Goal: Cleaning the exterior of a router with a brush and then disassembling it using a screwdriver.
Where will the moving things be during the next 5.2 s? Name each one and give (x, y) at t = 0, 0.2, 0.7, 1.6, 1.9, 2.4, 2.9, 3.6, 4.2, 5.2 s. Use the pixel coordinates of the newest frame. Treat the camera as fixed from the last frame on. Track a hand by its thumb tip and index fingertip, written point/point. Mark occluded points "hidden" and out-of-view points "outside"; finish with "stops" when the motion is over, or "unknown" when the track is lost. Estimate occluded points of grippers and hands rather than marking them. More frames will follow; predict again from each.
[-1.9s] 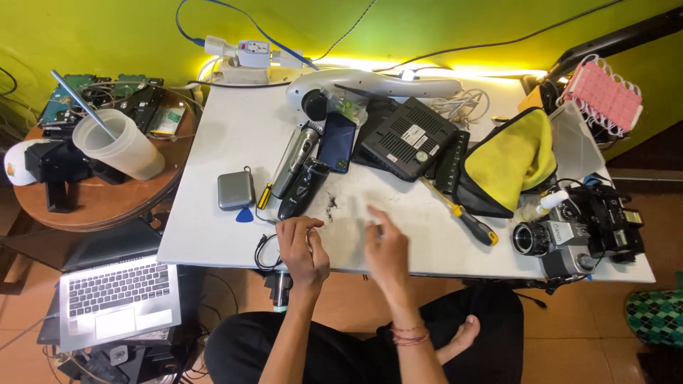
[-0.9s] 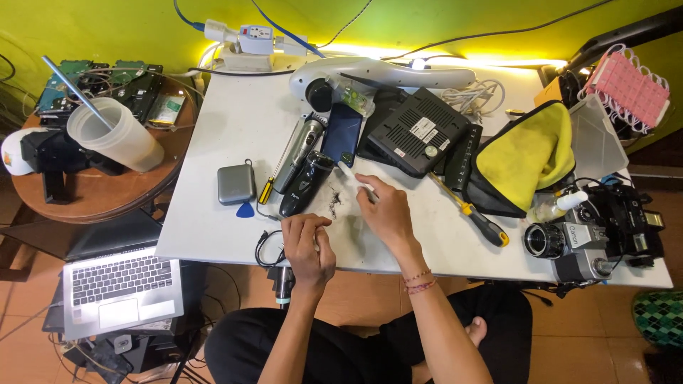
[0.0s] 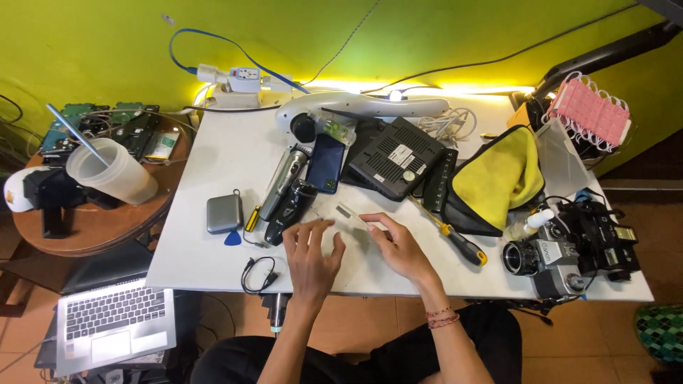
white toothbrush: (365, 224) (359, 230) (355, 232) (352, 237) stops
left hand: (334, 232)/(333, 224) (346, 225)/(324, 208) (332, 231)/(329, 223) (335, 232)/(325, 217) (327, 234)/(320, 215) (319, 226)/(318, 222) (338, 236)/(327, 216) (321, 236)/(326, 225) (332, 239)/(331, 223) (334, 238)/(330, 226)
right hand: (373, 230)/(358, 221) (371, 234)/(353, 226) (369, 239)/(352, 230) (365, 244)/(351, 233) (366, 243)/(351, 232) (366, 242)/(351, 231) (366, 241)/(351, 230) (365, 244)/(350, 233) stops

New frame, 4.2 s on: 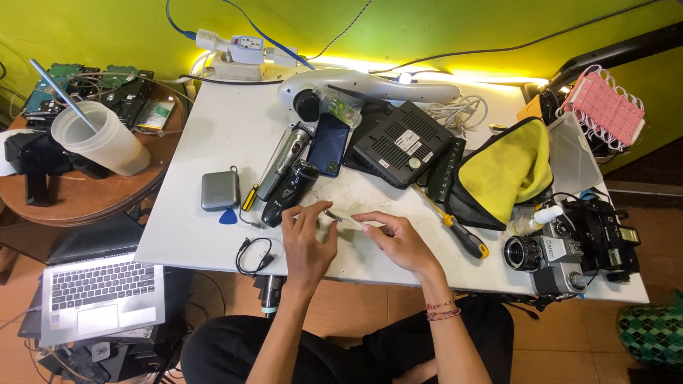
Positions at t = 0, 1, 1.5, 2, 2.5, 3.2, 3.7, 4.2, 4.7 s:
white toothbrush: (353, 224) (357, 226) (357, 222) (357, 224) (357, 225) (355, 228) (365, 212) (369, 215) (362, 220)
left hand: (332, 224)/(333, 207) (334, 223)/(331, 210) (337, 220)/(330, 213) (328, 216)/(328, 212) (325, 214)/(326, 211) (322, 212)/(324, 211) (381, 225)/(380, 215) (364, 217)/(362, 221) (324, 218)/(322, 206)

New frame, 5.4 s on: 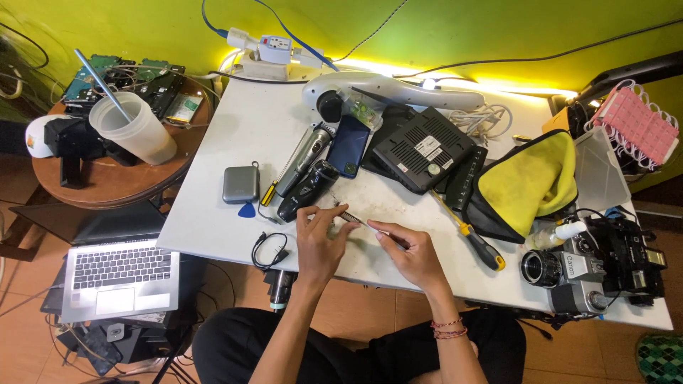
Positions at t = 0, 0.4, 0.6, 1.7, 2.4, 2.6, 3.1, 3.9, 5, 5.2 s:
white toothbrush: (370, 227) (371, 227) (371, 227) (450, 192) (446, 199) (439, 200) (413, 199) (415, 179) (432, 188) (425, 191)
black router with antenna: (425, 149) (425, 149) (425, 149) (435, 146) (429, 161) (428, 167) stops
left hand: (357, 222)/(347, 209) (348, 219)/(346, 208) (336, 216)/(345, 207) (416, 169)/(385, 172) (401, 190)/(390, 176) (403, 196)/(387, 177) stops
right hand: (375, 233)/(364, 219) (376, 235)/(364, 221) (376, 233)/(364, 219) (457, 209)/(447, 194) (453, 212)/(444, 191) (443, 215)/(436, 195) (420, 215)/(412, 201) (421, 199)/(411, 180) (435, 199)/(432, 183) (432, 203)/(429, 194)

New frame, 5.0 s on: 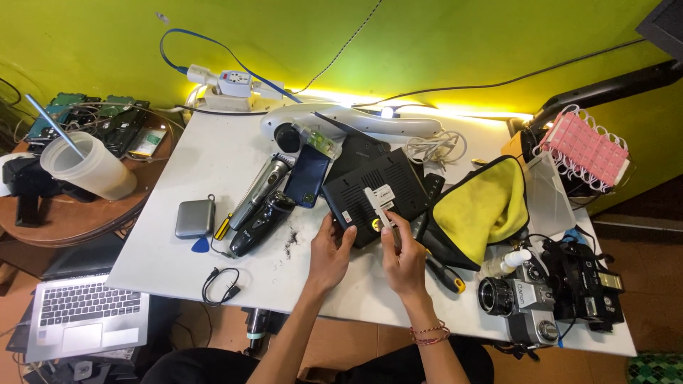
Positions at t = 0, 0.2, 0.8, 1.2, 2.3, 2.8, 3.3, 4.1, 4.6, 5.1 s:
white toothbrush: (382, 217) (377, 220) (372, 225) (383, 222) (393, 221) (390, 223) (381, 205) (382, 191) (397, 211) (406, 219)
black router with antenna: (377, 197) (376, 198) (367, 194) (366, 194) (366, 192) (366, 194) (368, 193) (371, 194) (369, 195) (365, 189)
right hand: (385, 228)/(383, 212) (384, 232)/(381, 222) (374, 239)/(372, 232) (387, 235)/(384, 229) (395, 235)/(393, 229) (391, 236)/(390, 231) (381, 216)/(380, 211) (385, 203)/(385, 196) (400, 224)/(399, 215) (410, 238)/(409, 225)

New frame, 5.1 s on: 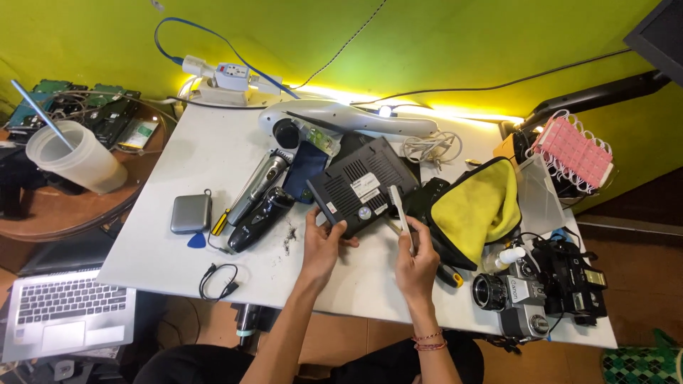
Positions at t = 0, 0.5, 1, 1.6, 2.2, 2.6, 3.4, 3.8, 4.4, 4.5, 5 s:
white toothbrush: (402, 217) (439, 236) (422, 234) (398, 231) (414, 245) (410, 248) (440, 247) (429, 229) (397, 177) stops
black router with antenna: (363, 187) (372, 186) (408, 219) (363, 219) (369, 212) (366, 211) (382, 213) (359, 204) (354, 206) (354, 209) (349, 206)
large screwdriver with black and yellow handle: (447, 273) (447, 273) (447, 273) (447, 273) (447, 273) (447, 273) (447, 273) (447, 273) (447, 273) (447, 273) (425, 248)
left hand: (342, 222)/(325, 205) (338, 227)/(332, 203) (360, 240)/(353, 201) (359, 266)/(347, 235) (342, 246)/(343, 213) (342, 249)/(337, 212) (359, 234)/(342, 199) (327, 220)/(325, 201) (337, 217)/(312, 212) (339, 210)/(305, 210) (327, 209)/(300, 209)
right hand: (407, 235)/(405, 222) (421, 234)/(410, 244) (373, 243)/(406, 214) (387, 233)/(388, 248) (382, 247)/(402, 257) (364, 248)/(388, 243) (392, 249)/(404, 236) (412, 231)/(398, 229) (415, 216)/(433, 195) (415, 228)/(423, 215) (421, 254)/(415, 243)

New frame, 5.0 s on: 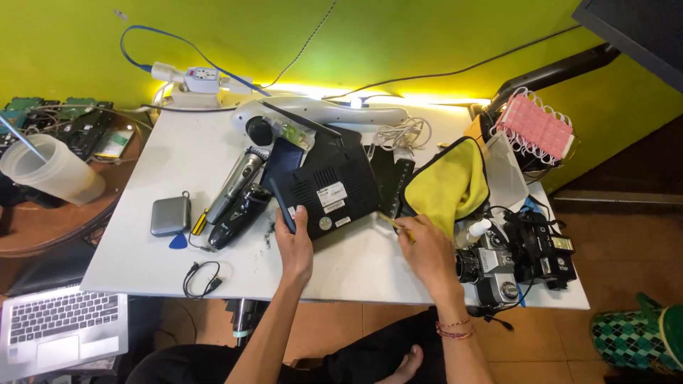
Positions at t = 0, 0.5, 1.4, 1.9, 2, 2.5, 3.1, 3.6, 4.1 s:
black router with antenna: (326, 195) (343, 200) (336, 202) (336, 201) (334, 203) (343, 207) (332, 187) (313, 184) (315, 184)
large screwdriver with black and yellow handle: (400, 228) (383, 228) (361, 262) (416, 222) (420, 211) (415, 205) (385, 213) (394, 249) (391, 259)
left hand: (303, 198)/(280, 203) (315, 205)/(302, 199) (301, 214)/(302, 204) (293, 214)/(298, 198) (296, 205)/(286, 191) (296, 210)/(293, 190) (343, 214)/(327, 201) (325, 210)/(315, 200) (328, 211)/(317, 198)
right hand: (400, 236)/(394, 226) (375, 238)/(372, 212) (366, 271)/(360, 257) (417, 230)/(416, 212) (414, 217)/(416, 217) (385, 208)/(404, 216) (368, 210)/(379, 225) (397, 256)/(393, 240) (397, 267)/(392, 246)

